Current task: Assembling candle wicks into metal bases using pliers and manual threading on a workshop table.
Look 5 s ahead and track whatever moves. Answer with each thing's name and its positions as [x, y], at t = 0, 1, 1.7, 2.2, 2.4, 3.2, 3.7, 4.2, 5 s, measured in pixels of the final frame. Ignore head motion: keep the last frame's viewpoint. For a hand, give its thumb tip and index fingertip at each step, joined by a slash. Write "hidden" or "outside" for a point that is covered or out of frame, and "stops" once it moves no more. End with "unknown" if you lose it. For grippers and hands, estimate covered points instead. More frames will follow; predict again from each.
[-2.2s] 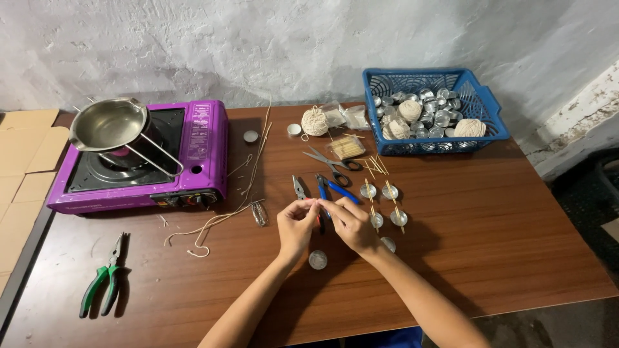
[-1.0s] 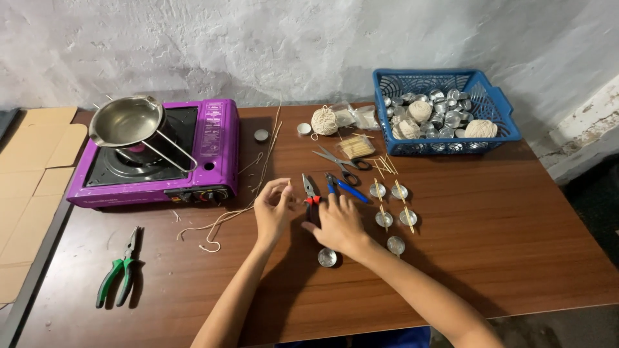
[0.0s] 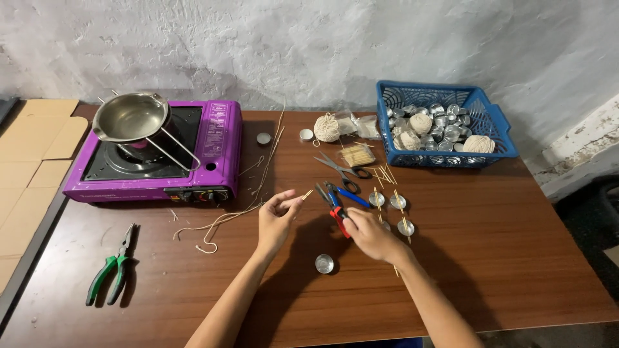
left hand: [303, 202]/[296, 192] [306, 205]/[295, 193] [310, 203]/[312, 201] [314, 206]/[309, 192] [310, 205]/[310, 197] stops
right hand: [345, 220]/[348, 233] [326, 227]/[329, 228] [327, 228]/[329, 231] [331, 228]/[338, 236] stops

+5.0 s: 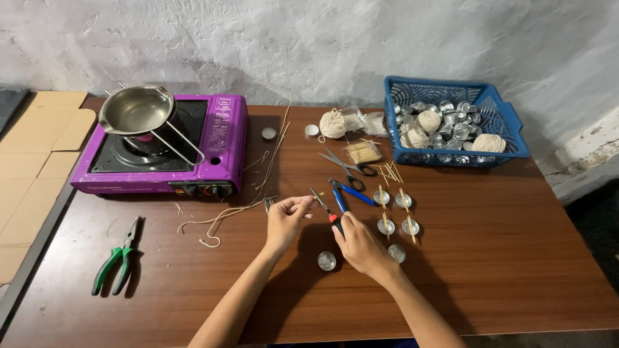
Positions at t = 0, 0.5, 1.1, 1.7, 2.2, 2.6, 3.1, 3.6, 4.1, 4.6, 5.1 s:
red and black pliers: [333, 217] [333, 217] [330, 214] [316, 209] stops
black-handled scissors: [347, 167] [347, 167] [347, 167] [347, 167] [347, 167] [347, 167] [347, 167] [345, 169] [345, 165] [314, 218] [305, 225]
wooden toothpick wick holder: [316, 196] [313, 198] [298, 186] [295, 185] [319, 213] [305, 236] stops
length of white wick string: [215, 222] [215, 222] [215, 222] [215, 222] [215, 222] [210, 232] [210, 221] [229, 236] [230, 235] [239, 255] [230, 268]
left hand: [314, 198]/[314, 195] [314, 197]/[315, 194] [292, 189]/[294, 185] [291, 189]/[289, 186] [324, 218]/[318, 208] [256, 206]/[248, 200] [251, 195]/[246, 194] [272, 193]/[273, 191] [279, 196]/[281, 196] [291, 208]/[293, 208] [282, 222]/[285, 216]
right hand: [333, 229]/[341, 233] [333, 230]/[339, 232] [329, 230]/[341, 226] [312, 227]/[328, 208] [328, 218]/[324, 211] [308, 238]/[308, 228] [355, 184]/[357, 174] [354, 188]/[352, 174] [351, 181]/[350, 164] [313, 240]/[317, 229] [305, 245]/[311, 239]

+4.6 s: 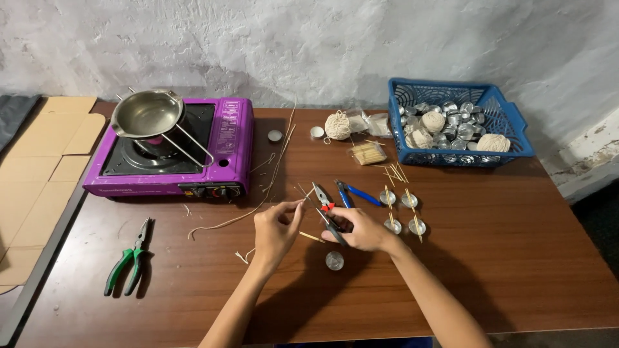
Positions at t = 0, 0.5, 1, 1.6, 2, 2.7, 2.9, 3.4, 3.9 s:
black-handled scissors: [323, 216] [314, 223] [313, 228] [320, 230] [356, 174] stops
wooden toothpick wick holder: [311, 237] [311, 237] [311, 237] [311, 237] [311, 237] [310, 218] [310, 212] [309, 199] [333, 205]
length of white wick string: [251, 252] [242, 265] [241, 265] [231, 268] [221, 261] [227, 255] stops
left hand: [300, 207]/[302, 207] [290, 221]/[294, 215] [294, 223]/[298, 215] [290, 233]/[292, 228] [289, 243]/[289, 233] [308, 229]/[308, 218] [308, 213]/[305, 207] [299, 189]/[297, 185] [318, 202]/[319, 205]
right hand: [322, 239]/[325, 228] [314, 244]/[319, 238] [313, 249]/[320, 245] [321, 254]/[327, 248] [360, 194]/[361, 180] [362, 185]/[357, 172] [328, 205]/[325, 200] [323, 216]/[322, 213] [339, 209]/[339, 206]

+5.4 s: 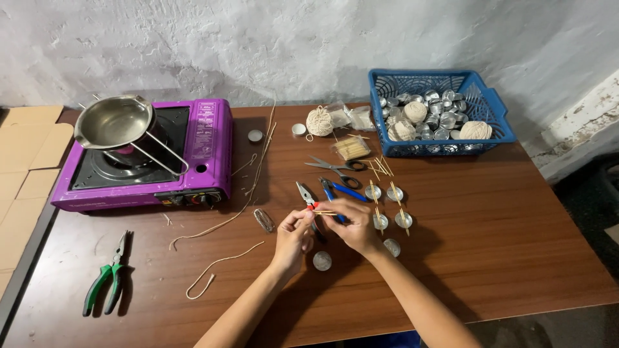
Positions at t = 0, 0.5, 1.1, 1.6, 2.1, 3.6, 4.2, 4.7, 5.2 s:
wooden toothpick wick holder: [326, 213] [327, 213] [325, 213] [324, 217] [327, 235] [324, 264] [323, 264] [322, 266] [397, 254]
aluminium tealight cup: [322, 260] [322, 260] [322, 260] [322, 260] [322, 260] [322, 260] [322, 260] [322, 264] [396, 253]
left hand: [311, 213]/[311, 216] [315, 213]/[314, 217] [317, 214]/[315, 217] [314, 215]/[313, 215] [315, 237]/[316, 235] [313, 281]/[302, 248] [314, 283]/[307, 248] [316, 281]/[311, 247] [323, 270]/[312, 248]
right hand: [318, 212]/[315, 207] [320, 212]/[318, 209] [319, 211]/[320, 213] [324, 224]/[325, 212] [337, 239]/[335, 233] [324, 248]/[319, 242] [336, 278]/[331, 253] [330, 277]/[328, 256] [404, 269]/[401, 248]

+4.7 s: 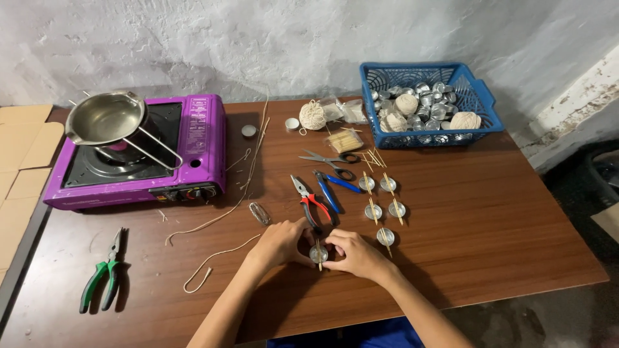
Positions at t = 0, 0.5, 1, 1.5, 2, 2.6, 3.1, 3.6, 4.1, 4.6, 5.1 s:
wooden toothpick wick holder: [318, 255] [392, 241] [411, 242] [408, 240] stops
aluminium tealight cup: [318, 254] [392, 240] [410, 241] [408, 239] stops
aluminium tealight cup: hidden hidden hidden hidden hidden hidden [419, 113] [420, 106] [329, 218] [313, 238] [308, 246]
length of white wick string: [212, 255] [212, 255] [212, 255] [212, 255] [212, 255] [212, 255] [212, 255] [212, 255] [212, 255] [202, 255] [217, 242]
left hand: [313, 270]/[307, 237] [319, 259]/[308, 238] [320, 243]/[305, 233] [318, 243]/[305, 232] [324, 225]/[309, 231] [321, 225]/[309, 230] [321, 227]/[309, 230] [322, 223]/[311, 225] [301, 220]/[299, 213] [260, 227]/[253, 225] [273, 200]/[277, 200]
right hand: [326, 266]/[324, 246] [398, 255]/[396, 235] [418, 252]/[413, 236] [416, 253]/[410, 232] [445, 154]/[442, 147] [416, 133]/[418, 126] [414, 119]/[417, 118] [417, 105]/[415, 110] [333, 221]/[334, 214] [328, 252]/[313, 229] [345, 191]/[341, 182]

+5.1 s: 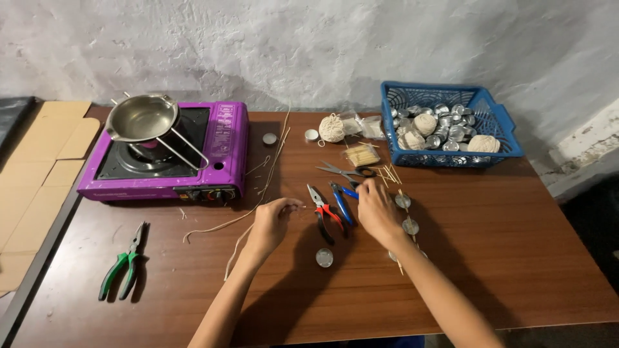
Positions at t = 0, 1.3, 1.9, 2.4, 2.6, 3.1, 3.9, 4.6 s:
black-handled scissors: [345, 173] [336, 226] [328, 234] [330, 242] [346, 245] [360, 173] [350, 170] [350, 170]
length of white wick string: [238, 244] [261, 228] [261, 227] [261, 227] [247, 219] [242, 231] stops
small coil of wire: [277, 214] [277, 214] [277, 214] [277, 214] [277, 214] hidden hidden [291, 199]
left hand: [295, 207]/[298, 208] [311, 211]/[301, 210] [313, 216]/[303, 215] [307, 224]/[301, 224] [303, 236]/[302, 221] [296, 247]/[291, 237] [301, 212]/[294, 208] [297, 200]/[295, 199]
right hand: [363, 205]/[360, 196] [331, 241]/[330, 241] [322, 248]/[328, 246] [325, 262]/[332, 265] [336, 256]/[341, 248] [370, 187]/[365, 173] [353, 204]/[356, 200] [341, 212]/[350, 208]

